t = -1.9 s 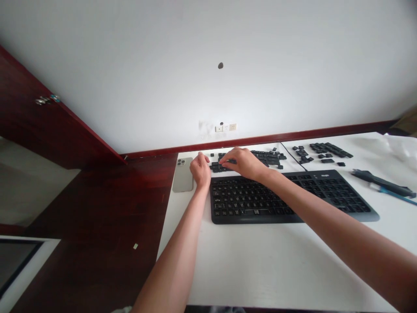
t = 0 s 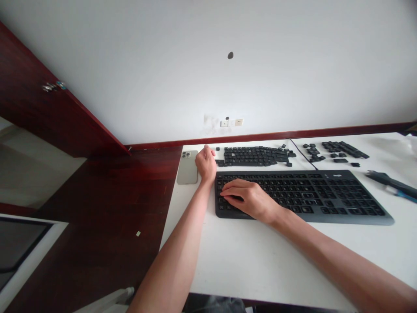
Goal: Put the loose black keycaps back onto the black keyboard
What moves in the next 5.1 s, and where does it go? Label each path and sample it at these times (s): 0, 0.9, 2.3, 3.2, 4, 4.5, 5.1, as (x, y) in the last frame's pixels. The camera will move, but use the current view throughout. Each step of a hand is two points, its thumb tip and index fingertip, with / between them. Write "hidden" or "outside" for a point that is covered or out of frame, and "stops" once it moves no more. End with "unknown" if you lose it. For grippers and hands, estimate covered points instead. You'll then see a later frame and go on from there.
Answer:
wide black keycap: (220, 162) (220, 162) (220, 162) (219, 159) (236, 177) (225, 200) (224, 201)
right hand: (227, 195)/(220, 197) (228, 194)/(220, 193) (230, 199)/(221, 200) (222, 156)/(218, 158) (236, 177)/(236, 178) (230, 201)/(223, 200) (228, 203)/(225, 206)

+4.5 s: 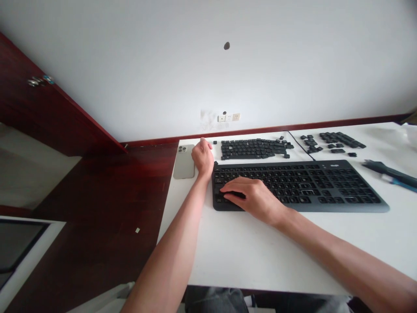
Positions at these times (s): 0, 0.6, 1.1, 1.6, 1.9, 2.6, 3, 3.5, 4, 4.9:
small black keycap: (216, 163) (216, 163) (216, 163) (216, 163) (216, 163) (214, 161) (214, 156) (227, 171) (218, 197) (218, 201)
right hand: (228, 194)/(221, 193) (226, 196)/(222, 199) (230, 202)/(228, 206) (232, 202)/(228, 208) (230, 186)/(224, 189) (217, 161)/(212, 163) (218, 156)/(212, 157) (229, 173)/(226, 169) (224, 198)/(217, 194) (222, 203)/(217, 203)

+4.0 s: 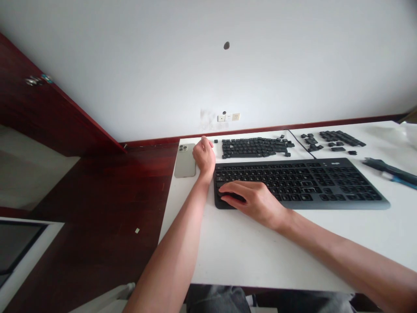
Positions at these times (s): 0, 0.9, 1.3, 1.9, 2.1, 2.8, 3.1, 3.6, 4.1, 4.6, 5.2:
right hand: (226, 196)/(220, 192) (225, 201)/(219, 201) (226, 202)/(220, 204) (227, 205)/(222, 207) (226, 205)/(223, 207) (229, 188)/(226, 193) (235, 137)/(231, 140) (264, 125)/(260, 128) (232, 153)/(227, 154) (228, 157)/(225, 159) (226, 158)/(221, 159)

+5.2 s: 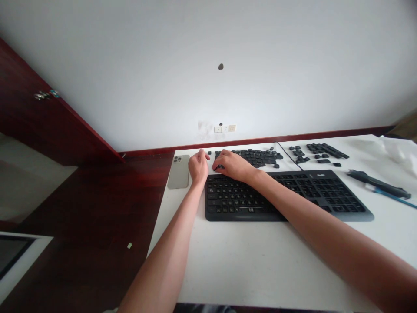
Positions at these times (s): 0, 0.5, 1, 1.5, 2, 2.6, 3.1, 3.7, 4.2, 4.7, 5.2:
small square black keycap: (215, 169) (250, 168) (251, 171) (251, 172) (265, 154) (271, 161) (270, 159) (272, 160) (267, 160) (224, 207) (221, 211)
left hand: (202, 150)/(209, 161) (203, 150)/(210, 162) (213, 163)/(218, 163) (212, 165)/(218, 165) (216, 163)/(219, 163) (214, 159)/(216, 161) (209, 158)/(210, 157) (211, 158)/(212, 159) (214, 162)/(214, 163) (213, 153)/(211, 155) (214, 155)/(214, 156)
right hand: (218, 169)/(214, 170) (253, 170)/(248, 166) (254, 173)/(249, 170) (254, 175)/(249, 172) (267, 159)/(263, 154) (272, 162)/(269, 164) (272, 162)/(267, 159) (274, 162)/(270, 159) (268, 163)/(263, 156) (226, 210)/(221, 204) (223, 210)/(219, 214)

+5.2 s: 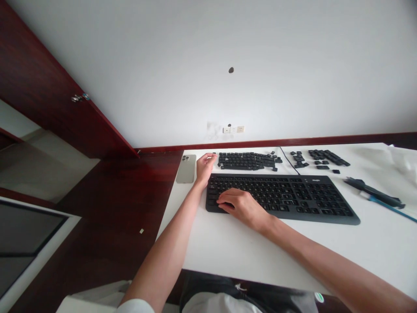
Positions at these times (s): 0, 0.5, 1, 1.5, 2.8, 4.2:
small square black keycap: (218, 203) (217, 204) (232, 183) (240, 176) (227, 189) (226, 191)
small square black keycap: (214, 154) (214, 154) (214, 154) (214, 155) (215, 202) (217, 202)
left hand: (217, 156)/(217, 158) (217, 156)/(216, 158) (215, 161)/(214, 160) (213, 155)/(213, 147) (215, 207)/(219, 200) (217, 206)/(221, 202)
right hand: (221, 204)/(217, 206) (221, 204)/(215, 205) (237, 186)/(231, 181) (244, 179)/(239, 174) (233, 194)/(225, 185) (233, 197)/(224, 188)

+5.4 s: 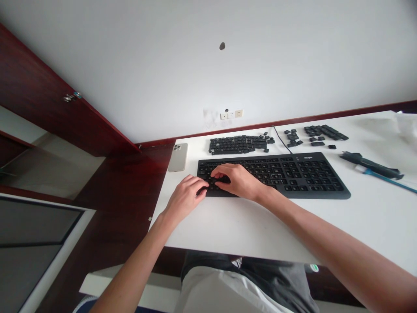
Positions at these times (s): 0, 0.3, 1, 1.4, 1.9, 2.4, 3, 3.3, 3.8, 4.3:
small square black keycap: (213, 179) (213, 179) (214, 179) (214, 179) (214, 179) (213, 181) (211, 186) stops
right hand: (219, 183)/(213, 179) (219, 182)/(213, 178) (220, 182)/(213, 178) (220, 182)/(213, 178) (221, 182)/(213, 178) (219, 185)/(211, 180) (216, 189)/(211, 187) (216, 189)/(209, 187) (214, 189)/(210, 192) (212, 189)/(214, 194)

